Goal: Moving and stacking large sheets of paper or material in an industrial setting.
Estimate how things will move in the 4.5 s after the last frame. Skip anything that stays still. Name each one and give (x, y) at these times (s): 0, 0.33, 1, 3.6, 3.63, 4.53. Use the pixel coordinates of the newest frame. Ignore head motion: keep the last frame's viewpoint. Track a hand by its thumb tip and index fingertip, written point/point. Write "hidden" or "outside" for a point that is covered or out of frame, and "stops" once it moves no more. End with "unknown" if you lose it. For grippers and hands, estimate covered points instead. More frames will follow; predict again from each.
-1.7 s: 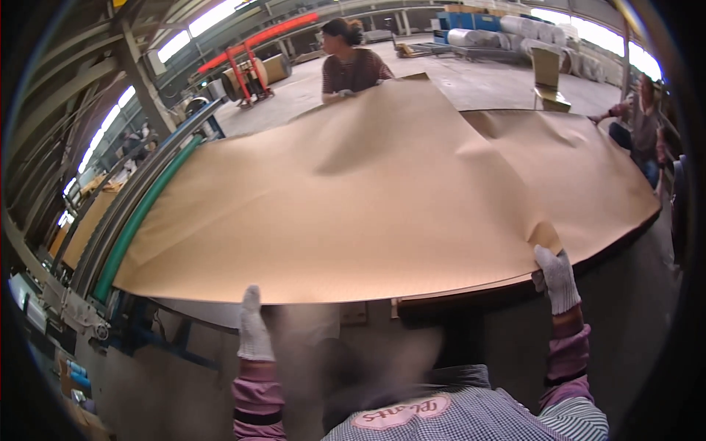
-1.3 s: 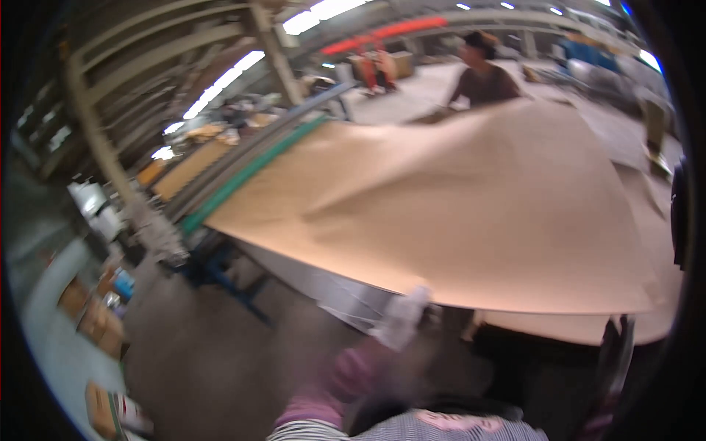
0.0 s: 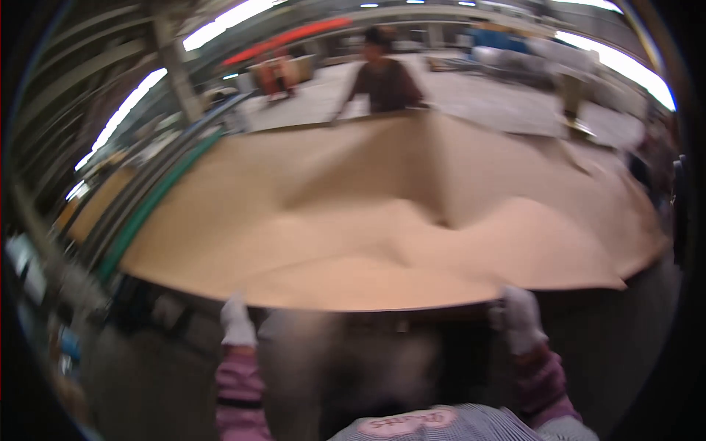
large brown paper sheet: (381, 215) (344, 214) (463, 193) (497, 208) stops
large brown paper sheet: hidden hidden hidden (290, 174) (298, 167) (368, 233)
left hand: (246, 286)/(255, 286) (238, 273)/(244, 274) (244, 275)/(247, 274) (285, 212)/(294, 212) (281, 204)/(292, 204) (333, 264)/(349, 266)
right hand: (513, 288)/(504, 305) (542, 284)/(536, 276) (625, 221)/(622, 219) (440, 333)/(435, 324) (443, 334)/(437, 325) (481, 266)/(472, 273)

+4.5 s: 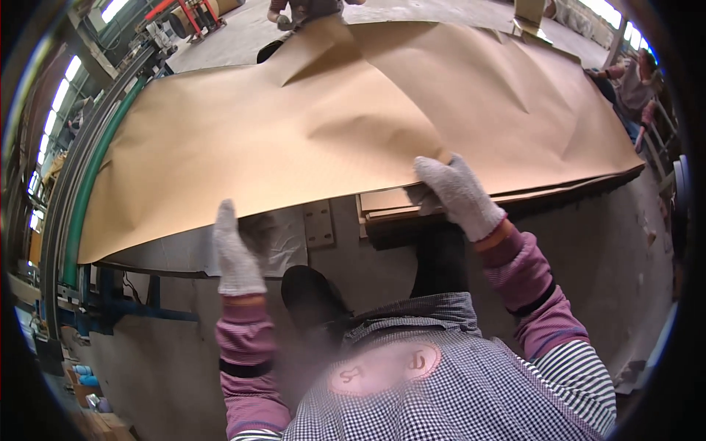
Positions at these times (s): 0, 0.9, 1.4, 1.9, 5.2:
large brown paper sheet: (259, 149) (293, 139) (290, 114) (245, 103) (458, 103)
left hand: (232, 200)/(253, 197) (367, 178)/(382, 182) (383, 200)/(401, 198) (373, 183)/(388, 179) (198, 296)/(203, 284)
right hand: (421, 161)/(411, 171) (381, 221)/(377, 211) (515, 184)/(511, 189) (508, 172)/(502, 169) (391, 217)/(383, 193)

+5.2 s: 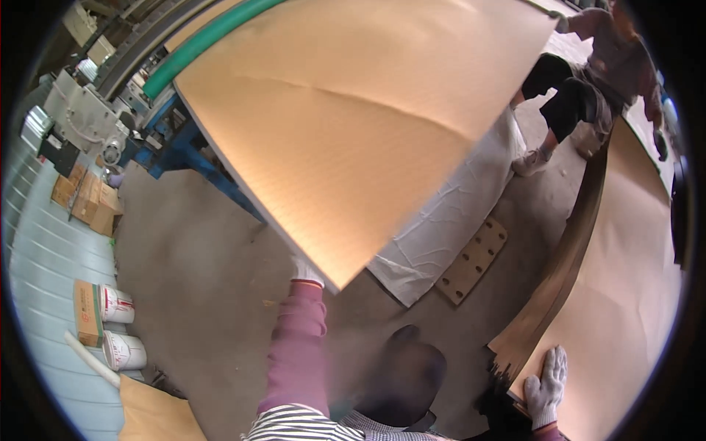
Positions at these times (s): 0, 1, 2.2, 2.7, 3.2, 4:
large brown paper sheet: (353, 110) hidden hidden (583, 233) hidden hidden
left hand: (286, 238)/(303, 227) (627, 274)/(598, 302) (469, 352)/(485, 339) (461, 366)/(471, 346) outside (258, 137)/(262, 138)
right hand: (532, 380)/(549, 353) (545, 431)/(556, 410) outside unknown

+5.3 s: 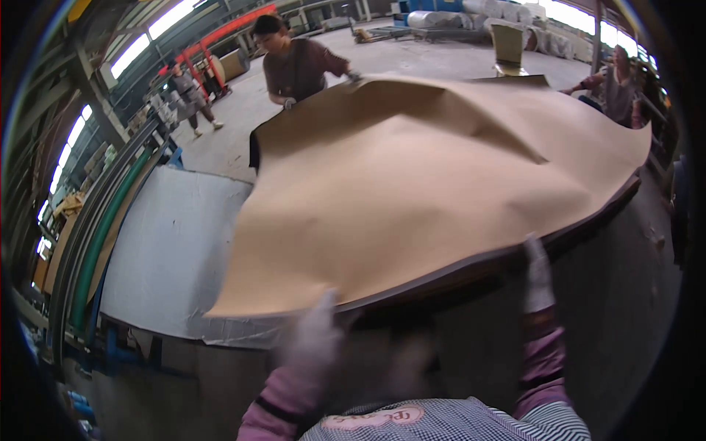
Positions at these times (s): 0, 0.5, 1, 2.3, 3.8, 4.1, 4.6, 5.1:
large brown paper sheet: (419, 182) (435, 180) (349, 210) (506, 229) stops
large brown paper sheet: hidden (131, 226) (131, 226) (141, 243) (225, 231) (228, 231) (223, 237) (238, 227)
left hand: (342, 300)/(338, 291) (372, 298)/(374, 302) (368, 301)/(372, 315) (146, 289)/(158, 289) (243, 292)/(252, 296) (300, 313)/(319, 331) (207, 297)/(219, 303) (307, 301)/(325, 316)
right hand: (531, 241)/(527, 231) (536, 248)/(535, 250) (482, 243)/(485, 249) (241, 325)/(244, 296) (389, 272)/(376, 279) (334, 296)/(326, 305) (418, 237)/(411, 253) (338, 287)/(327, 303)

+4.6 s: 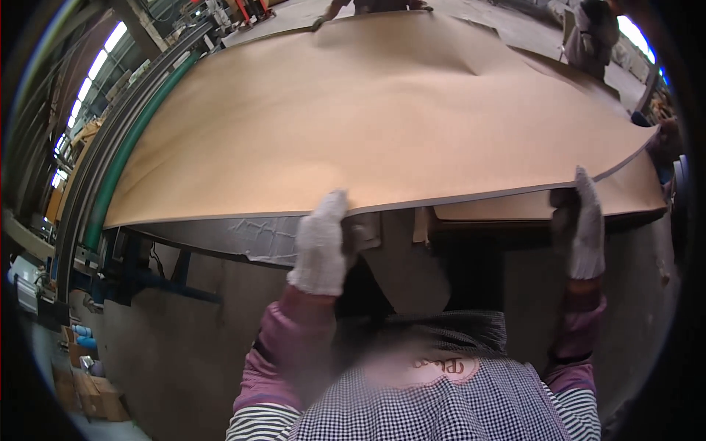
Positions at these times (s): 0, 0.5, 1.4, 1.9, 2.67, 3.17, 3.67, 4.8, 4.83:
large brown paper sheet: (353, 127) (365, 125) (396, 82) (422, 110) (499, 149) (513, 142) (501, 125) stops
large brown paper sheet: hidden hidden hidden hidden (187, 106) (187, 106) (187, 106) (207, 124) (210, 125)
left hand: (340, 192)/(353, 202) (450, 214)/(465, 233) (176, 199)/(183, 198) (194, 210)/(197, 209) (410, 225)/(409, 226) (454, 222)/(452, 234) (264, 257)/(266, 256) (293, 194)/(313, 207) (307, 198)/(325, 213)
right hand: (573, 172)/(565, 184) (483, 204)/(464, 220) (608, 92)/(617, 109) (636, 128)/(635, 144) (586, 215)/(580, 215) (592, 223)/(595, 227) (449, 212)/(446, 187) (418, 230)/(408, 216) (412, 232)/(401, 218)

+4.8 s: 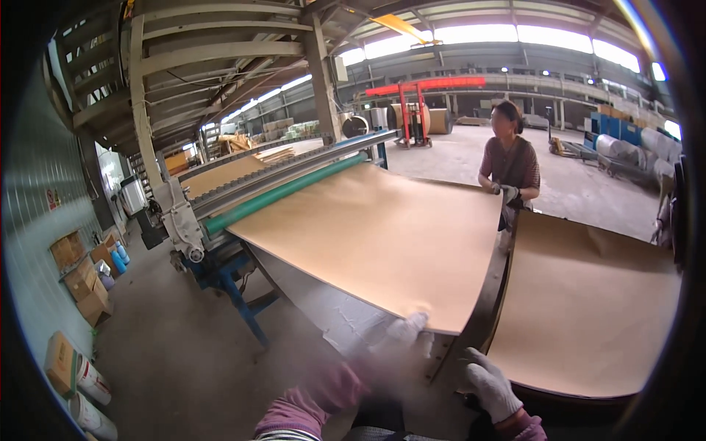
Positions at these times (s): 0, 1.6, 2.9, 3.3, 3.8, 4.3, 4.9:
large brown paper sheet: (381, 234) (470, 255) (480, 252) (523, 234) (544, 232) (582, 292) (588, 311)
left hand: (422, 314)/(428, 329) (420, 307)/(421, 317) (337, 259)/(339, 262) (311, 248)/(314, 248) (309, 253)/(311, 258) (478, 345)/(476, 344) (508, 364)/(507, 372)
right hand: (473, 365)/(470, 356) (658, 318)/(652, 335) (611, 319)/(620, 307) unknown

